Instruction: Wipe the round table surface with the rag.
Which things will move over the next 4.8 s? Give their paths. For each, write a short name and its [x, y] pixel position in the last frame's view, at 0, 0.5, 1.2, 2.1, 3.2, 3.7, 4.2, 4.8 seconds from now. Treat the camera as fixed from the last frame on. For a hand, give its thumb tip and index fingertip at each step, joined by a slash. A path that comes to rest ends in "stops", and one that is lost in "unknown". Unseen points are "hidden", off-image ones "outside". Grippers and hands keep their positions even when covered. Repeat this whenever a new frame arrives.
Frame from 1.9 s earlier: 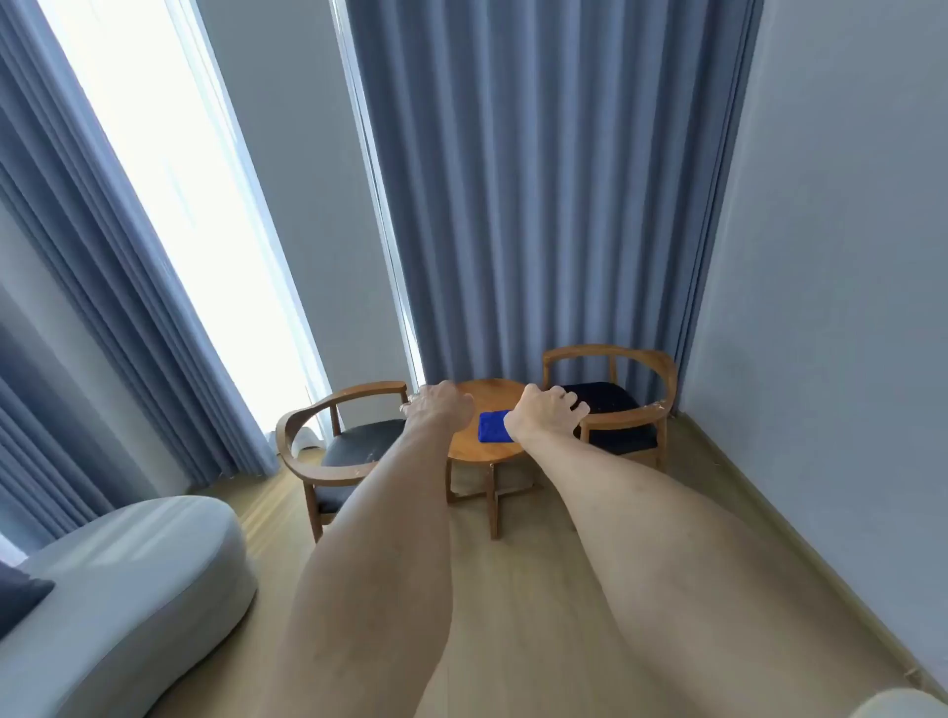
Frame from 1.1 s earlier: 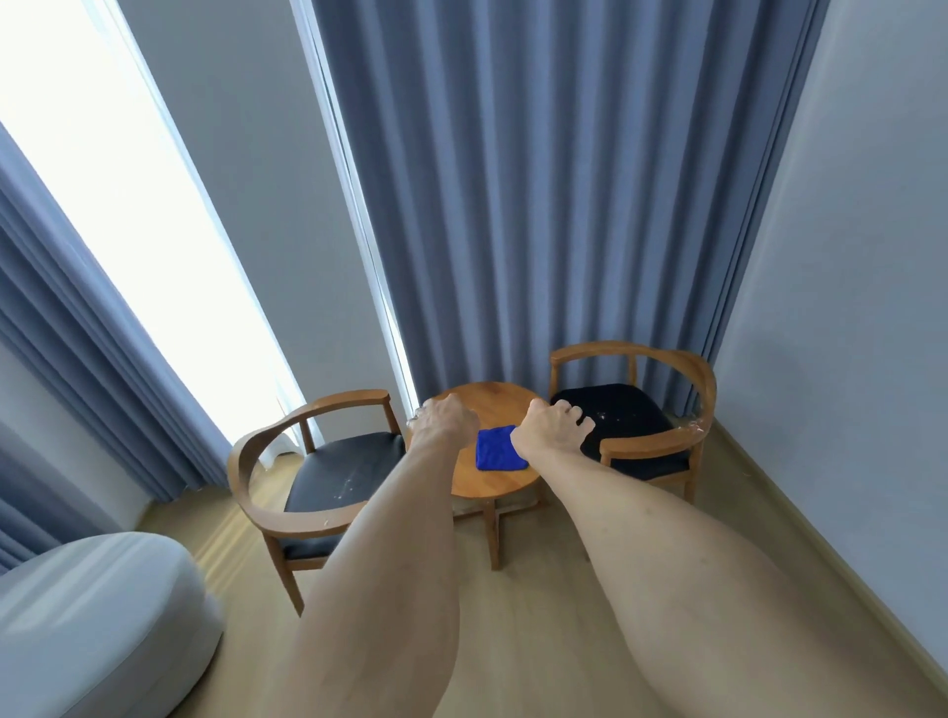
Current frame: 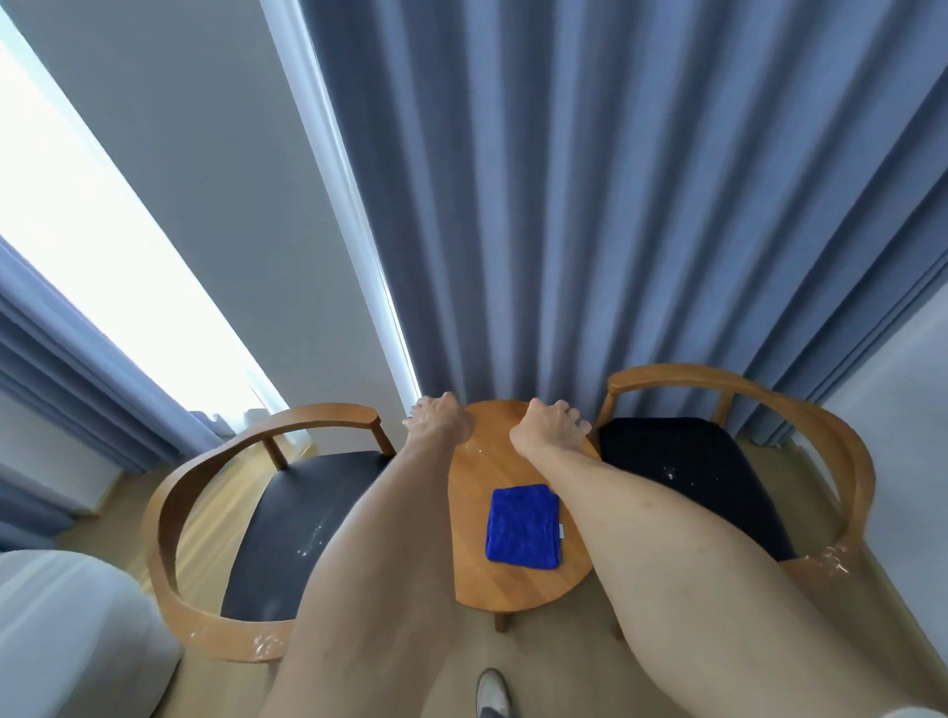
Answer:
blue rag: [523, 526] [523, 526] [523, 526] [522, 491] [466, 442] [539, 420] [571, 443] [583, 536]
left hand: [456, 418]/[452, 417] [464, 390]/[462, 387] [472, 446]/[468, 444] [470, 486]/[466, 469] [439, 448]/[426, 436] [512, 419]/[507, 404] [505, 444]/[503, 428] [487, 504]/[489, 485]
right hand: [527, 430]/[537, 416] [514, 400]/[520, 395] [503, 466]/[510, 465] [502, 482]/[517, 469] [446, 446]/[450, 428] [520, 413]/[531, 401] [555, 428]/[571, 421] [564, 515]/[592, 513]

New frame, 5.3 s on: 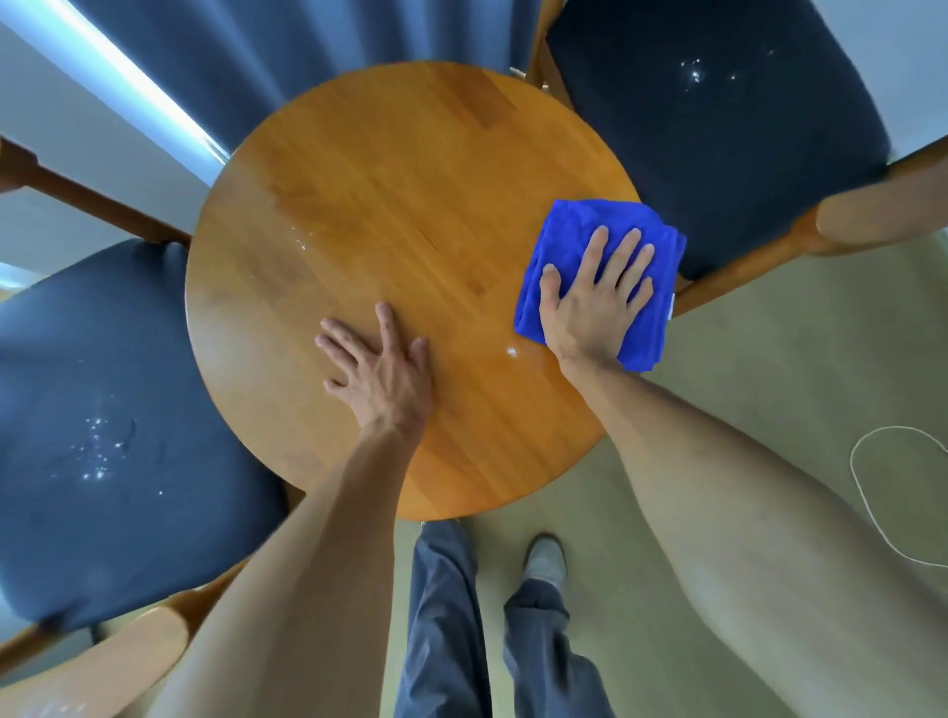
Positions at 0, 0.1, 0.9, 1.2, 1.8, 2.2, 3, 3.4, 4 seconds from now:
blue rag: [600, 283] [597, 288] [504, 223] [511, 154] [362, 143] [340, 183] [481, 323] [564, 241] [562, 81]
left hand: [416, 337]/[378, 307] [416, 335]/[381, 302] [275, 349]/[196, 390] [303, 305]/[228, 346] [296, 319]/[251, 333] [274, 343]/[270, 334] [373, 303]/[357, 255] [416, 241]/[391, 205] [449, 136]/[420, 109]
right hand: [557, 270]/[607, 244] [547, 279]/[598, 248] [455, 229]/[492, 182] [448, 165]/[494, 119] [323, 186]/[321, 149] [297, 204]/[298, 166] [446, 319]/[451, 278] [542, 229]/[552, 194] [542, 62]/[553, 39]

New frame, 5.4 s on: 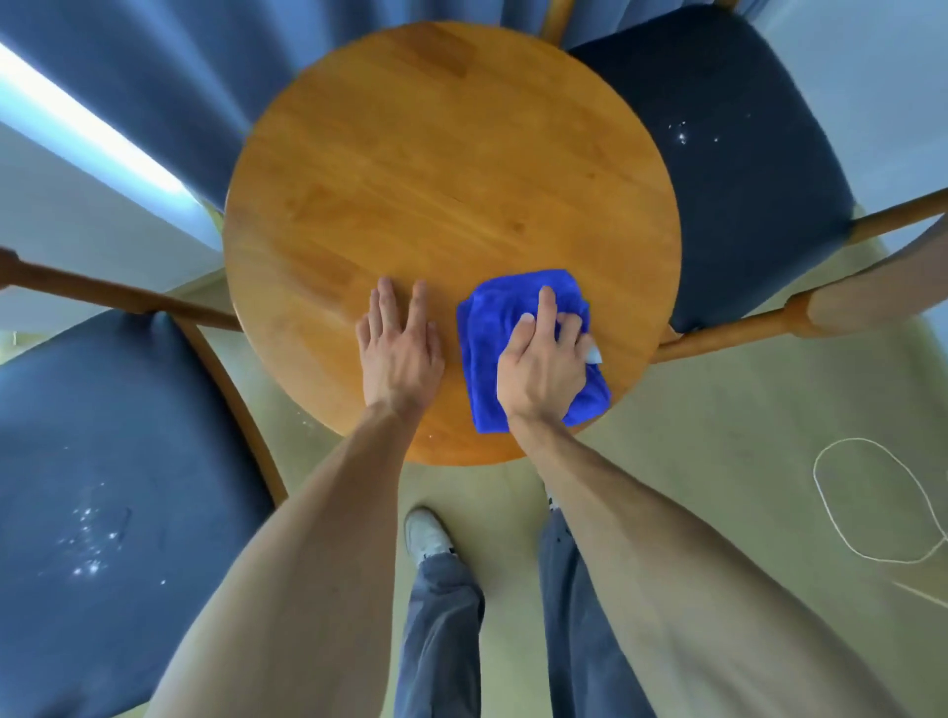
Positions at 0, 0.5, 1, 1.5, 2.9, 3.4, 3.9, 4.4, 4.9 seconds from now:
blue rag: [530, 349] [528, 351] [507, 389] [396, 413] [256, 169] [380, 50] [492, 34] [487, 36] [571, 69]
left hand: [428, 324]/[415, 286] [569, 342]/[539, 307] [546, 379]/[503, 352] [424, 389]/[370, 381] [262, 126]/[218, 117] outside outside [393, 59]/[361, 36] [392, 53]/[362, 39]
right hand: [532, 319]/[547, 296] [597, 278]/[590, 234] [586, 311]/[592, 278] [546, 329]/[536, 283] [402, 229]/[424, 187] [400, 231]/[418, 185] [500, 211]/[494, 180] [424, 21]/outside [536, 31]/[569, 36]

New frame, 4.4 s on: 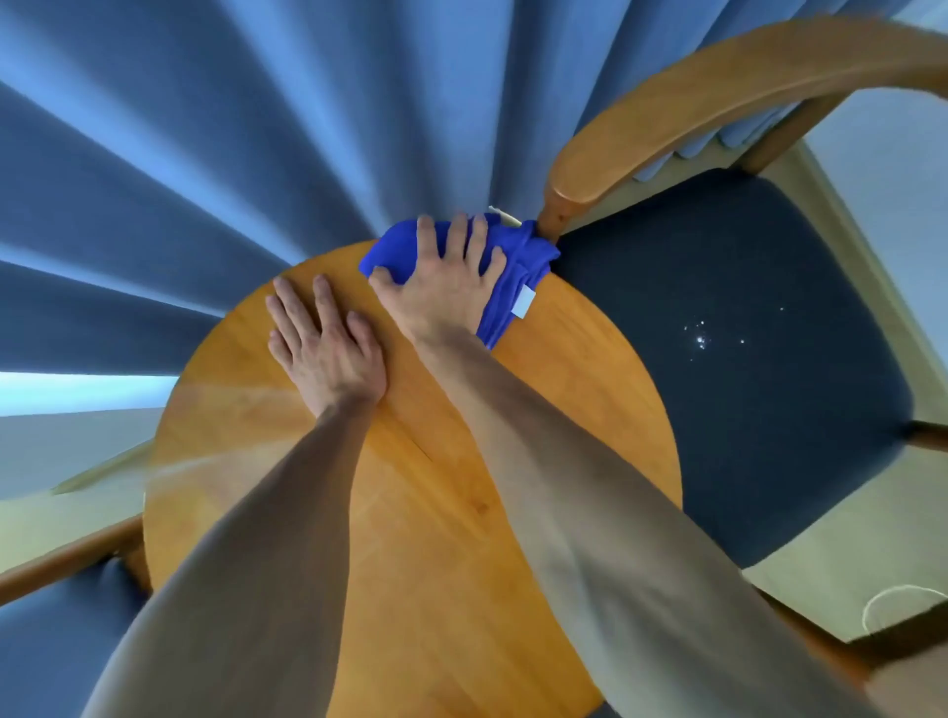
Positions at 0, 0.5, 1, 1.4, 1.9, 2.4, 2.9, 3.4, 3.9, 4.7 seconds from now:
blue rag: [462, 274] [563, 311] [607, 394] [641, 477] [639, 623] [618, 687] outside outside outside [143, 671]
left hand: [352, 314]/[316, 283] [349, 312]/[317, 287] [504, 425]/[475, 380] [543, 487]/[517, 433] [539, 529]/[510, 470] [482, 717]/[369, 676] outside outside outside [145, 660]/[75, 646]
right hand: [386, 272]/[431, 227] [518, 279]/[561, 267] [574, 359]/[618, 350] [630, 453]/[668, 444] [648, 611]/[691, 604] [633, 690]/[685, 682] outside outside outside outside/[422, 695]

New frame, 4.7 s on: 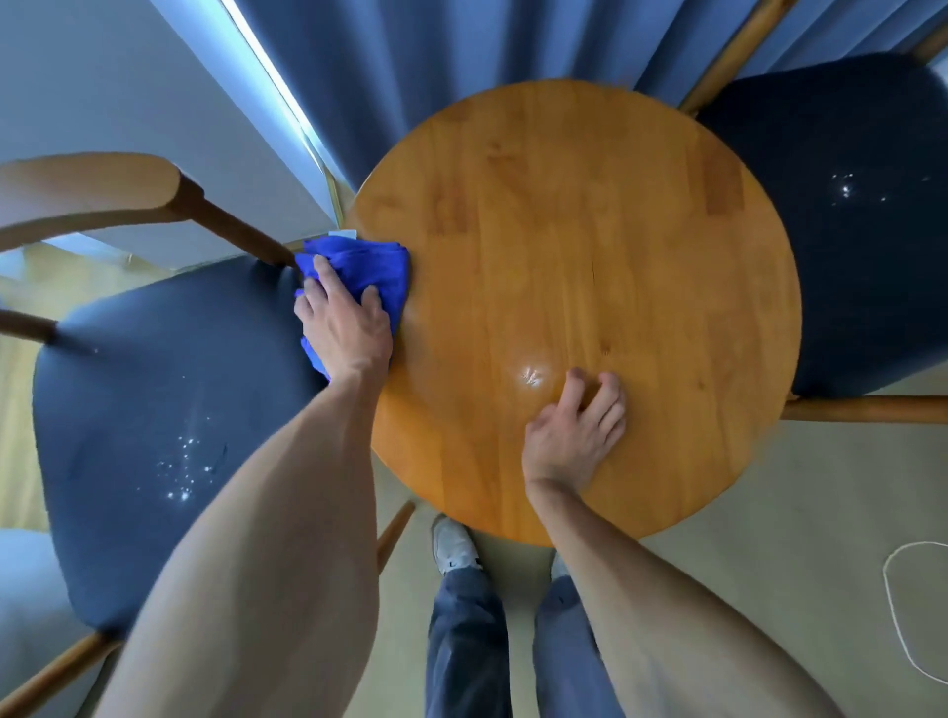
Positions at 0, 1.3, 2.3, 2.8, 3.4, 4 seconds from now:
blue rag: [353, 301] [423, 195] [587, 247] [583, 243] [582, 245] [604, 184]
left hand: [362, 285]/[310, 259] [485, 202]/[443, 188] [595, 258]/[559, 225] [499, 222]/[486, 232] [575, 233]/[548, 203] [618, 165]/[587, 143]
right hand: [565, 420]/[572, 384] [659, 289]/[658, 248] [659, 207]/[657, 225] [692, 191]/[672, 205] [711, 259]/[733, 233] [712, 260]/[737, 230]

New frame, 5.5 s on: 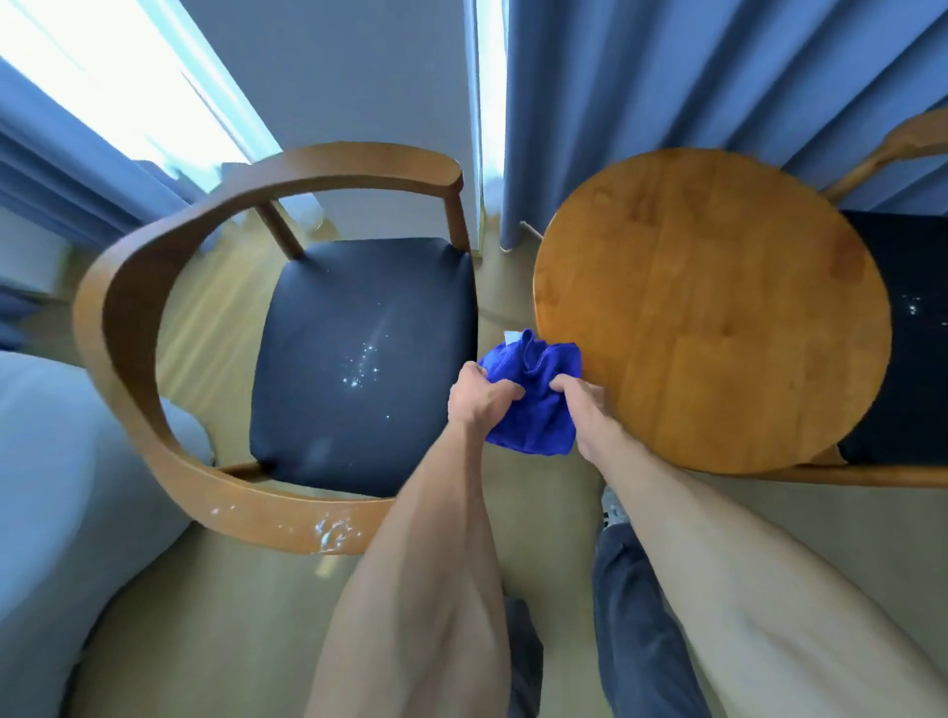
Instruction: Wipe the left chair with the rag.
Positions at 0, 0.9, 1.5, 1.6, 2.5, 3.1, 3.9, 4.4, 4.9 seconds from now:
blue rag: [530, 392] [345, 526] [344, 526] [338, 526] [137, 435] [94, 314] [170, 231] [265, 186] [368, 167]
left hand: [520, 386]/[493, 383] [327, 556]/[299, 571] [234, 622]/[234, 630] [220, 633]/[216, 648] [75, 550]/[56, 555] [51, 349]/[48, 354] [145, 300]/[155, 314] [191, 221]/[194, 239] [229, 167]/[238, 181]
right hand: [546, 386]/[547, 391] [360, 509]/[346, 468] [305, 553]/[325, 478] [296, 562]/[312, 479] [96, 421]/[110, 362] [67, 284]/[94, 242] [152, 211]/[153, 213] [251, 151]/[259, 169] [367, 127]/[370, 148]

